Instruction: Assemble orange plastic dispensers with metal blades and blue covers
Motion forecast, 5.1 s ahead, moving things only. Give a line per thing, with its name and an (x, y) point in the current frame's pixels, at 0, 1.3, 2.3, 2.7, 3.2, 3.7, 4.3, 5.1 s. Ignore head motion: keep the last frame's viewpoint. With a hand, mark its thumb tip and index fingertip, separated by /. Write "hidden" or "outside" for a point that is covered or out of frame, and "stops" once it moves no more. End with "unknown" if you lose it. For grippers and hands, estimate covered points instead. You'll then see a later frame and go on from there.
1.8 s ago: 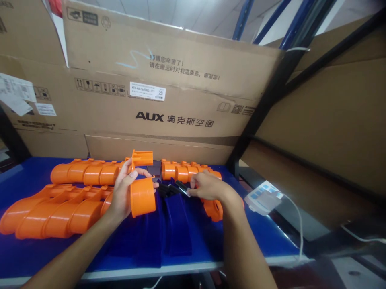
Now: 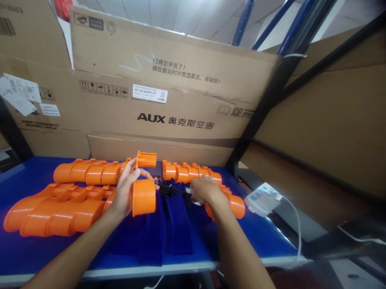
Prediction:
orange plastic dispenser: (144, 189) (148, 192) (148, 196) (149, 197) (146, 195) (146, 200) (137, 194) (151, 206)
metal blade: (189, 191) (173, 169) (171, 162) (168, 162) (160, 159) (155, 161) (146, 157) (154, 166)
black plastic blade holder: hidden hidden hidden hidden hidden hidden (162, 187) (166, 167)
left hand: (140, 169)/(140, 161) (146, 170)/(145, 163) (148, 171)/(148, 169) (149, 170)/(149, 168) (147, 168)/(153, 170) (147, 171)/(145, 157) (140, 166)/(138, 159) (154, 177)/(152, 167)
right hand: (196, 197)/(195, 196) (168, 170)/(166, 162) (174, 165)/(174, 160) (172, 165)/(175, 156) (170, 168)/(169, 158) (169, 172)/(165, 162) (169, 187)/(172, 186) (176, 170)/(174, 165)

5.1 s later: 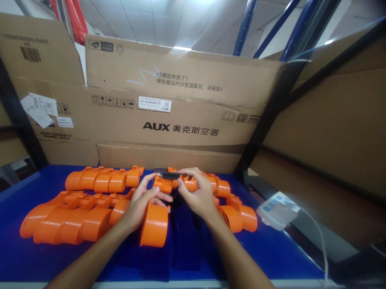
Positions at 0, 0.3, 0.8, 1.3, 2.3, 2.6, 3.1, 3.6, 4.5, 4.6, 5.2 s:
orange plastic dispenser: (156, 216) (157, 216) (155, 213) (154, 211) (153, 212) (155, 212) (154, 216) (155, 219) (156, 217) (156, 218) (156, 228)
black plastic blade holder: (171, 176) (165, 178) (161, 177) (160, 175) (159, 176) (158, 177) (157, 180) (159, 182) (158, 182) (158, 181) (161, 185)
blue plastic cover: (186, 237) (186, 237) (186, 237) (186, 237) (187, 186) (181, 184) (171, 181) (168, 187) (165, 190) stops
left hand: (159, 186)/(158, 176) (159, 185)/(157, 174) (156, 184)/(155, 171) (155, 183)/(152, 171) (157, 186)/(151, 171) (160, 186)/(151, 170) (159, 185)/(153, 174) (161, 186)/(153, 174) (161, 185)/(153, 175) (161, 185)/(153, 175) (165, 193)/(166, 176)
right hand: (181, 178)/(180, 174) (175, 182)/(173, 179) (184, 172)/(179, 168) (190, 191)/(193, 190) (196, 182)/(194, 181) (182, 177)/(183, 176) (172, 180)/(176, 172) (171, 190)/(174, 195) (166, 190)/(172, 196) (166, 192)/(171, 195) (170, 184)/(168, 175)

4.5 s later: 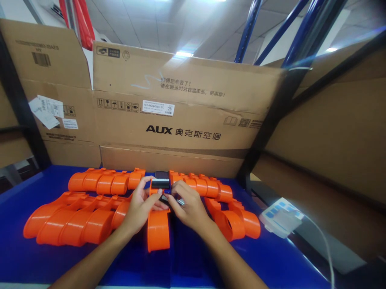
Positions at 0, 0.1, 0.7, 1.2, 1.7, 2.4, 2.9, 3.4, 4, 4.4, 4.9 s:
orange plastic dispenser: (158, 221) (158, 221) (158, 232) (157, 228) (154, 226) (150, 212) (153, 222) (158, 218) (170, 205) (169, 203) (157, 191)
blue plastic cover: (168, 193) (168, 193) (170, 194) (166, 190) (163, 190) (146, 178) (151, 180) (156, 183) (166, 187) (167, 188) (172, 193)
left hand: (163, 188)/(155, 178) (163, 188)/(155, 178) (167, 196)/(168, 179) (167, 193)/(169, 182) (162, 185)/(164, 181) (145, 175)/(155, 177) (150, 180)/(162, 185) (152, 181)/(157, 181) (158, 189)/(152, 177) (158, 192)/(151, 174) (161, 196)/(153, 174)
right hand: (168, 193)/(174, 199) (168, 195)/(173, 199) (173, 188)/(171, 179) (167, 190)/(174, 186) (173, 181)/(171, 185) (170, 201)/(167, 202) (175, 181)/(174, 182) (171, 186)/(174, 185) (171, 192)/(170, 179) (171, 192)/(171, 176) (166, 205)/(174, 177)

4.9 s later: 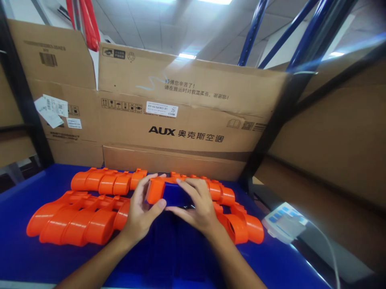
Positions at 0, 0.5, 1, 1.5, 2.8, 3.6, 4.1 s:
orange plastic dispenser: (160, 193) (153, 189) (156, 191) (181, 194) (155, 178) stops
orange plastic dispenser: (137, 178) (137, 178) (137, 178) (137, 178) hidden (139, 181) (143, 165)
blue plastic cover: (176, 195) (172, 196) (172, 195) (189, 172) hidden hidden hidden
left hand: (164, 198)/(156, 175) (162, 192)/(152, 180) (161, 194)/(150, 172) (176, 214)/(177, 182) (152, 189)/(155, 169) (138, 190)/(149, 166) (143, 174)/(151, 152)
right hand: (168, 207)/(178, 179) (166, 208)/(173, 182) (167, 206)/(176, 181) (196, 179)/(183, 189) (208, 175)/(188, 181) stops

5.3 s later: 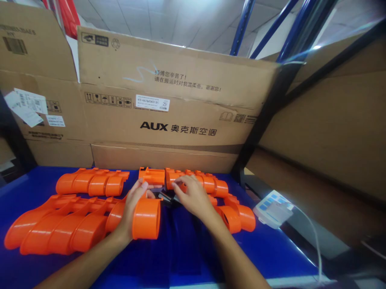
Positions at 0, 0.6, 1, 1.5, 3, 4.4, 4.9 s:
orange plastic dispenser: (148, 210) (150, 211) (150, 211) (150, 211) (149, 212) hidden (153, 216)
metal blade: (165, 197) (164, 196) (163, 197) (166, 191) (169, 174) hidden (157, 175)
black plastic blade holder: hidden hidden hidden hidden (168, 198) (171, 205) (173, 176)
right hand: (173, 182)/(173, 186) (173, 196)/(171, 199) (170, 195)/(171, 198) (174, 191)/(175, 192) (175, 176)/(175, 177) (169, 209)/(168, 202) (179, 181)/(177, 178)

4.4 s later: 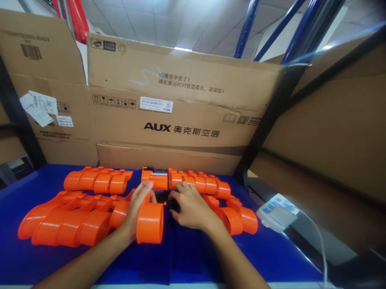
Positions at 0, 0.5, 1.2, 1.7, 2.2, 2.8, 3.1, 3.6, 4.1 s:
orange plastic dispenser: hidden (155, 214) (160, 221) (156, 219) (154, 217) (155, 218) (157, 221) stops
metal blade: hidden (160, 174) (161, 178) (160, 177) (160, 177) (160, 177) (159, 180) stops
black plastic blade holder: (173, 205) (175, 176) (163, 182) (160, 182) (160, 182) (160, 182) (159, 185) stops
blue plastic cover: (188, 245) (188, 245) (188, 245) (188, 245) (188, 245) (186, 221) (187, 192) (171, 189) (168, 192)
right hand: (171, 208)/(171, 201) (181, 181)/(179, 178) (173, 187)/(167, 178) (190, 186)/(190, 188) (190, 195)/(196, 193) (190, 197)/(192, 193) (187, 186)/(187, 187) (171, 190)/(176, 192) (168, 194)/(174, 198)

